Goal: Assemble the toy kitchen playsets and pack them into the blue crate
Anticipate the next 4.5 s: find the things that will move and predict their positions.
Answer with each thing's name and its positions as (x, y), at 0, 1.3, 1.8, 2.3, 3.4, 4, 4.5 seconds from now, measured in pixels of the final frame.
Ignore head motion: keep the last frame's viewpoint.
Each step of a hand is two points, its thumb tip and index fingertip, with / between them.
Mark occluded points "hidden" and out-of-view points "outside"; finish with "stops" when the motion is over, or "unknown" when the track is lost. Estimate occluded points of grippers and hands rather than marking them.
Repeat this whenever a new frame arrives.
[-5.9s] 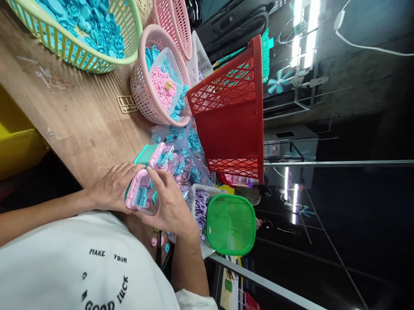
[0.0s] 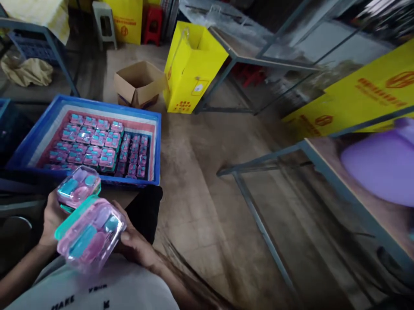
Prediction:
pink and teal playset with clear lid: (91, 234) (133, 134) (130, 132) stops
pink and teal playset with clear lid: (79, 189) (124, 153) (119, 148) (117, 146) (132, 144) (127, 142) (127, 142)
left hand: (90, 206)/(69, 191) (121, 161)/(118, 147) (118, 155)/(114, 142) (118, 150)/(113, 143) (131, 151)/(129, 146) (123, 154)/(122, 149) (49, 223)/(51, 212)
right hand: (117, 242)/(111, 203) (130, 129)/(134, 132) unknown

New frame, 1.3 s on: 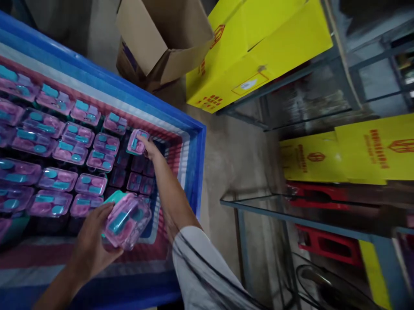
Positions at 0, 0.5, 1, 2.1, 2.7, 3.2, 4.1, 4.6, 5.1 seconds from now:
pink and teal playset with clear lid: (138, 142) (133, 138) (129, 135) stops
pink and teal playset with clear lid: (127, 220) (117, 208) (111, 200) (136, 169) (124, 156) stops
left hand: (118, 236)/(114, 206) (111, 224)/(104, 194) (112, 212)/(101, 189) (133, 186)/(129, 171) (117, 197)/(116, 181) unknown

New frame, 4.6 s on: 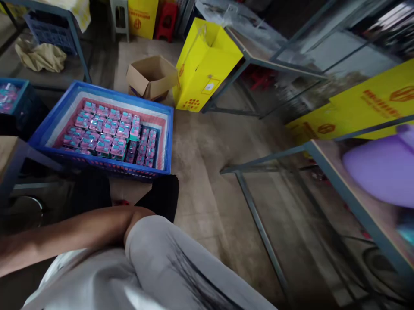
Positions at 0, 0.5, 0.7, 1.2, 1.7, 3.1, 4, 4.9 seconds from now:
pink and teal playset with clear lid: hidden (127, 128) (144, 138) (139, 137) (135, 137) (135, 137) hidden hidden
pink and teal playset with clear lid: hidden hidden (120, 132) (128, 140) (135, 146) (132, 145) hidden hidden

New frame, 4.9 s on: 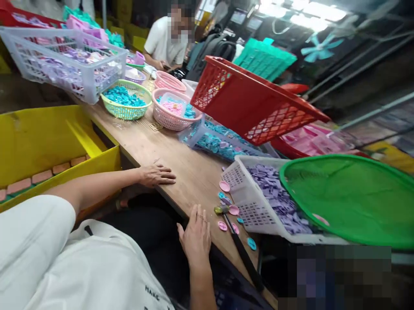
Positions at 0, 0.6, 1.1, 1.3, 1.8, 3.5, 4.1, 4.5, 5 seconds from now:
left hand: (155, 187)/(176, 184) (150, 179)/(168, 174) (164, 185)/(178, 185) (164, 185)/(175, 184) (43, 156)/(43, 151) unknown
right hand: (183, 222)/(195, 206) (164, 207)/(177, 189) (161, 204)/(168, 185) (163, 204)/(172, 185) (115, 163)/(109, 153) unknown

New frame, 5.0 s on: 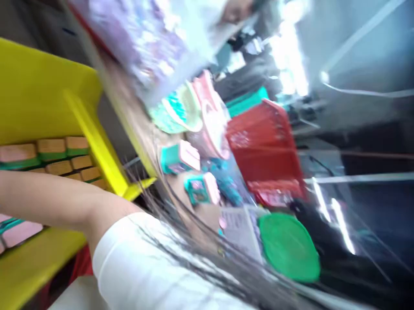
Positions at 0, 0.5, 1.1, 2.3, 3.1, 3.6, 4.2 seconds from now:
teal toy body with pink top: (180, 158) (180, 158) (180, 158) (180, 158) (180, 158) (180, 158) (189, 152)
teal toy body with pink top: (202, 189) (202, 189) (212, 181) (215, 165) (215, 165) (215, 165) (228, 172)
teal toy body with pink top: hidden (251, 235) (253, 214) (249, 211) (239, 220) (241, 225) (242, 214)
teal toy body with pink top: hidden (193, 220) (233, 217) (228, 207) (222, 194) (221, 194) (242, 191)

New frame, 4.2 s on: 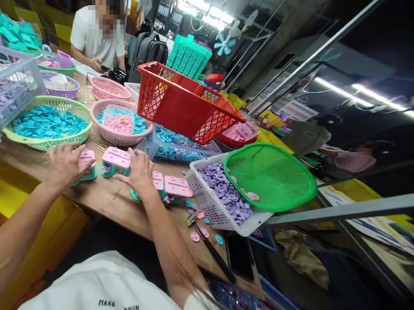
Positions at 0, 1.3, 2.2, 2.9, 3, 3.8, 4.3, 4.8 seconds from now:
handful of purple plastic parts: hidden hidden (217, 163) (226, 159) (226, 161) (182, 175) (182, 176) (184, 164)
small purple plastic piece: hidden hidden hidden hidden hidden (214, 174) (197, 179) (192, 171)
left hand: (92, 158)/(86, 147) (167, 158)/(167, 153) (222, 157)/(218, 156) (232, 151)/(224, 159) (236, 151)/(229, 161) (195, 185)/(190, 178) (189, 177)/(189, 174) (189, 170)/(187, 168)
right hand: (115, 174)/(130, 150) (230, 164)/(221, 161) (220, 170)/(220, 165) (234, 150)/(233, 159) (236, 149)/(235, 157) (217, 168)/(219, 168) (193, 169)/(191, 174) (190, 169)/(188, 170)

